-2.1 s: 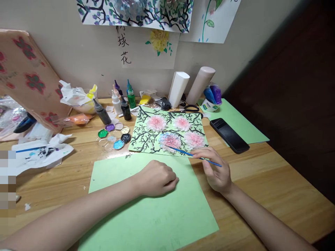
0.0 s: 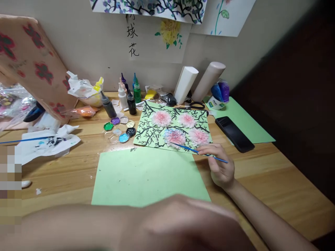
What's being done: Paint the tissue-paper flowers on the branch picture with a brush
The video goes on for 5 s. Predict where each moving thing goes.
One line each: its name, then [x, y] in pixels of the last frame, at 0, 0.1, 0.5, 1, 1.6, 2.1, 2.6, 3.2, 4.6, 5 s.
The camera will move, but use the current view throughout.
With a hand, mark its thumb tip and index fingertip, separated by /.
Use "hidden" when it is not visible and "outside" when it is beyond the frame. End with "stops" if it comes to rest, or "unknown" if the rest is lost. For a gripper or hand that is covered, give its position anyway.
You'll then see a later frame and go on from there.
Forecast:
blue paintbrush: [200, 153] [198, 152] [200, 152] [146, 150] [139, 140] [208, 154] [198, 157] [198, 158] [199, 159] [204, 161]
right hand: [208, 156]/[199, 154] [207, 156]/[198, 155] [209, 158]/[200, 155] [154, 153]/[143, 155] [145, 143]/[136, 146] [213, 157]/[207, 156] [202, 161]/[195, 160] [203, 160]/[195, 160] [203, 162]/[196, 162] [208, 162]/[201, 164]

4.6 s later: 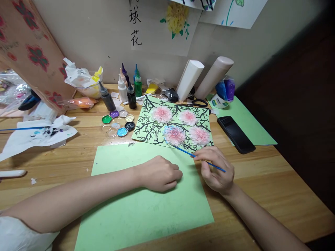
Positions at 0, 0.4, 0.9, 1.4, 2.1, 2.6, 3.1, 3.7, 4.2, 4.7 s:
blue paintbrush: [198, 158] [203, 160] [203, 159] [201, 160] [204, 161] [200, 159] [197, 159] [197, 156] [157, 143] [138, 132]
right hand: [202, 161]/[194, 161] [207, 162]/[199, 163] [206, 161]/[199, 163] [206, 163]/[198, 164] [207, 163]/[199, 163] [204, 163]/[196, 163] [202, 162]/[193, 161] [202, 161]/[194, 159] [168, 147]/[155, 148] [146, 131]/[138, 134]

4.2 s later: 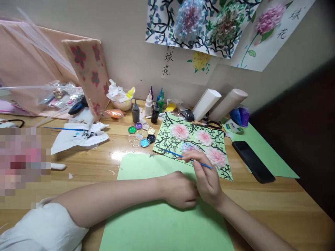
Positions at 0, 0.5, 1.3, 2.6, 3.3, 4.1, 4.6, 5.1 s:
blue paintbrush: [185, 158] [167, 144] [224, 171] [218, 173] [161, 151] [236, 171] [234, 166] [228, 162]
right hand: [195, 162]/[183, 161] [176, 145]/[167, 147] [236, 175]/[220, 174] [231, 178]/[216, 176] [169, 152]/[160, 153] [236, 170]/[233, 168] [234, 165]/[230, 164] [232, 163]/[227, 163]

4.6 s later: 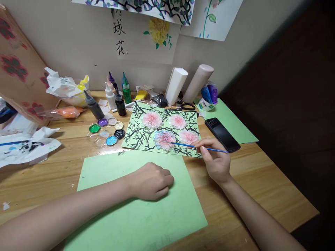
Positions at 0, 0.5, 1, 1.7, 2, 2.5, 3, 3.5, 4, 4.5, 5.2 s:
blue paintbrush: [199, 147] [194, 144] [196, 147] [195, 147] [198, 150] [134, 152] [128, 143] [205, 142] [198, 147] [196, 150] [202, 150]
left hand: [165, 186]/[162, 188] [165, 186]/[162, 187] [165, 185]/[163, 188] [165, 186]/[163, 188] [167, 186]/[163, 188] [170, 190]/[171, 185] [170, 190]/[169, 186] [166, 186]/[162, 187] stops
right hand: [199, 147]/[195, 147] [197, 144]/[193, 145] [198, 146]/[193, 148] [199, 146]/[193, 148] [201, 149]/[195, 151] [136, 155]/[126, 155] [131, 145]/[124, 147] [214, 137]/[204, 144] [201, 146]/[192, 151] [199, 148]/[191, 154] [203, 147]/[194, 154]

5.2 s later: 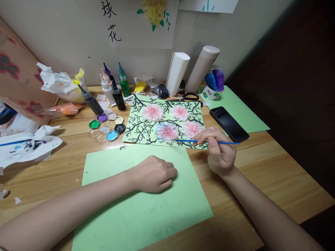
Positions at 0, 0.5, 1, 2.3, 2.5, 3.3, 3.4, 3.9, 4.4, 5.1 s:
blue paintbrush: [206, 142] [198, 142] [209, 138] [203, 138] [201, 138] [198, 138] [175, 140] [118, 145] [126, 140] [201, 132]
left hand: [168, 178]/[165, 180] [168, 178]/[166, 180] [169, 178]/[165, 180] [169, 178]/[166, 180] [169, 178]/[165, 180] [170, 181]/[167, 182] [171, 181]/[167, 181] [174, 181]/[172, 178] [172, 181]/[165, 181] [168, 178]/[165, 180]
right hand: [207, 139]/[197, 146] [204, 139]/[194, 145] [212, 135]/[200, 143] [206, 135]/[196, 140] [203, 136]/[194, 140] [199, 138]/[191, 139] [180, 143]/[170, 143] [123, 149]/[113, 149] [131, 142]/[122, 143] [208, 128]/[196, 135]

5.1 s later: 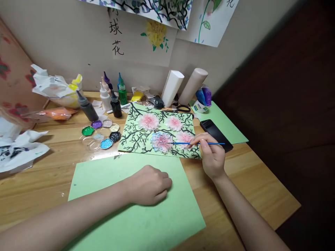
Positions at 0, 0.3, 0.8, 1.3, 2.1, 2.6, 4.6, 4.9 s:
blue paintbrush: [196, 143] [196, 144] [205, 140] [200, 141] [200, 141] [200, 141] [203, 145] [201, 151]
right hand: [203, 140]/[191, 146] [203, 140]/[192, 145] [208, 136]/[198, 141] [205, 136]/[196, 141] [204, 136]/[196, 140] [203, 136]/[194, 140] [208, 142]/[203, 146] [204, 150]/[197, 154]

